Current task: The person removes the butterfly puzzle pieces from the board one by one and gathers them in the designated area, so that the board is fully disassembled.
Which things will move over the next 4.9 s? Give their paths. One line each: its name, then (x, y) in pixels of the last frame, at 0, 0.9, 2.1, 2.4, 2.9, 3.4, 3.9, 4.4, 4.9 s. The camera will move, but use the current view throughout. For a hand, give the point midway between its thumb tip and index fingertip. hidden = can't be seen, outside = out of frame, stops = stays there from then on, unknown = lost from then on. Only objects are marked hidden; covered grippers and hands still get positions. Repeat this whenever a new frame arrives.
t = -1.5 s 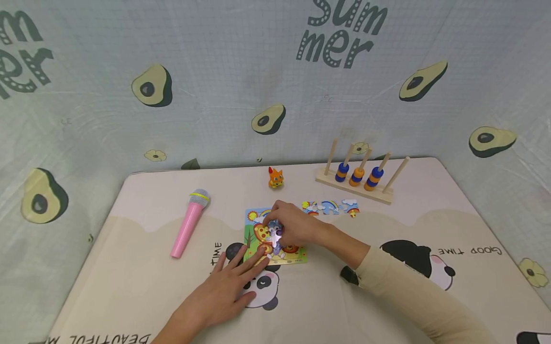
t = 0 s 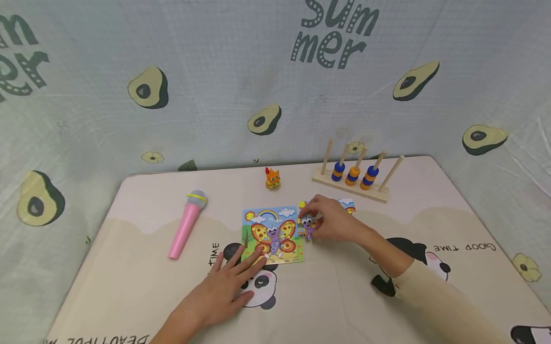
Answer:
purple butterfly face puzzle piece: (307, 226) (334, 227) stops
right hand: (303, 227) (329, 226) (330, 226) (324, 225) (298, 227) (281, 228) stops

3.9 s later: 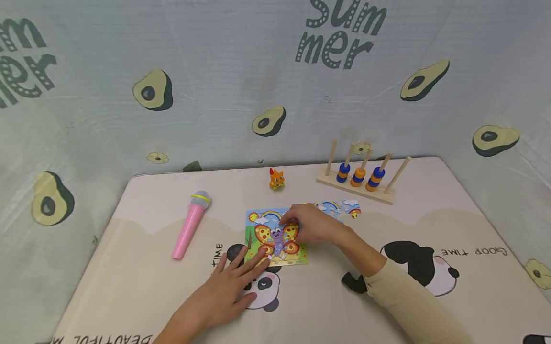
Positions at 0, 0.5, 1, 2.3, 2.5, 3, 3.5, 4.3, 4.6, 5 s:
yellow upper wing puzzle piece: (293, 231) (293, 231) (293, 232) (293, 232) (293, 232) (294, 230) (304, 228) (323, 226) (331, 225) (342, 225)
right hand: (283, 233) (285, 234) (286, 233) (285, 235) (285, 235) (287, 233) (297, 231) (316, 227) (325, 227) (336, 226)

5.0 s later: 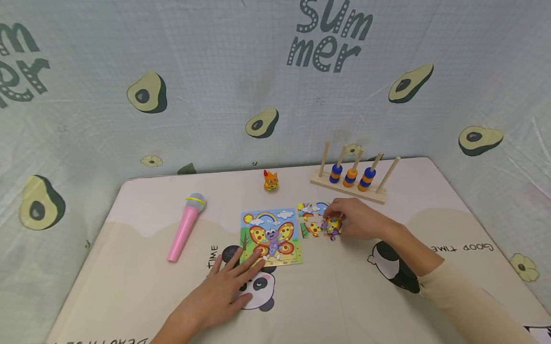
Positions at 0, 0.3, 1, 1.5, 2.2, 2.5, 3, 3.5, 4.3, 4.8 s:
yellow upper wing puzzle piece: (335, 225) (344, 225) (352, 227) (353, 227) (351, 226) stops
right hand: (329, 225) (339, 226) (346, 226) (349, 227) (348, 225) (348, 225) (337, 225) (305, 232) (259, 246) (251, 249)

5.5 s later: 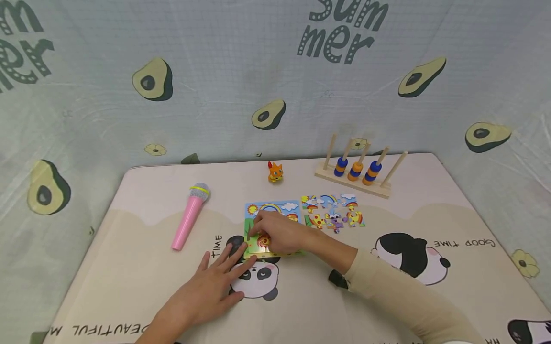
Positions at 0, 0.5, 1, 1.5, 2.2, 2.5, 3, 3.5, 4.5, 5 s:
green corner puzzle piece with orange wing: (259, 243) (259, 243) (260, 243) (267, 239) (293, 238) (305, 238) (316, 240) (318, 241) (318, 242) (314, 239)
right hand: (257, 241) (256, 242) (253, 244) (262, 240) (289, 239) (300, 239) (313, 241) (315, 243) (313, 243) (299, 239)

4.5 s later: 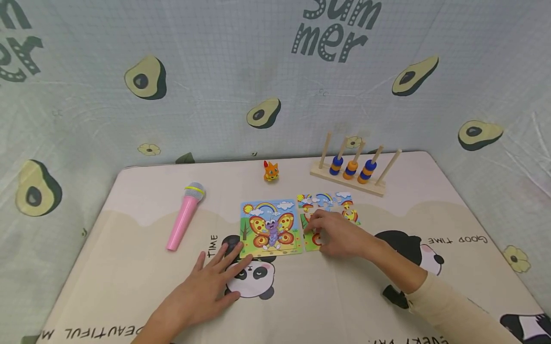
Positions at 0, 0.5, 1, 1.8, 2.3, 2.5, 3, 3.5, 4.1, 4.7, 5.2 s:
purple butterfly tail puzzle piece: (272, 243) (272, 243) (272, 243) (273, 242) (271, 242) (272, 242) (271, 241) (277, 239) (297, 236) (316, 234) (330, 236)
right hand: (309, 241) (295, 238) (275, 240) (266, 244) (266, 243) (266, 242) (268, 242) (277, 240) (294, 237) (312, 236) (326, 235)

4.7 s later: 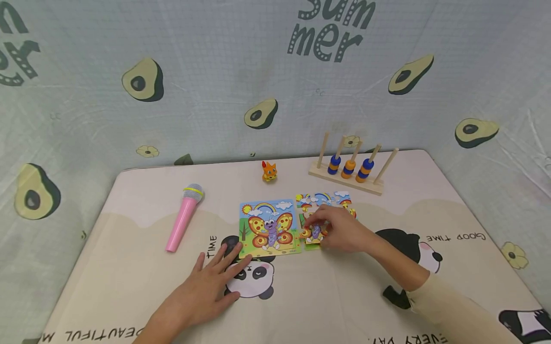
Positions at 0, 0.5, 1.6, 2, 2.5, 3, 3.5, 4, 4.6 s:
purple butterfly tail puzzle piece: (314, 233) (329, 235) (333, 238) (333, 238) (328, 237) hidden hidden hidden hidden
right hand: (310, 235) (325, 234) (331, 239) (329, 237) (314, 234) (294, 236) (285, 239) stops

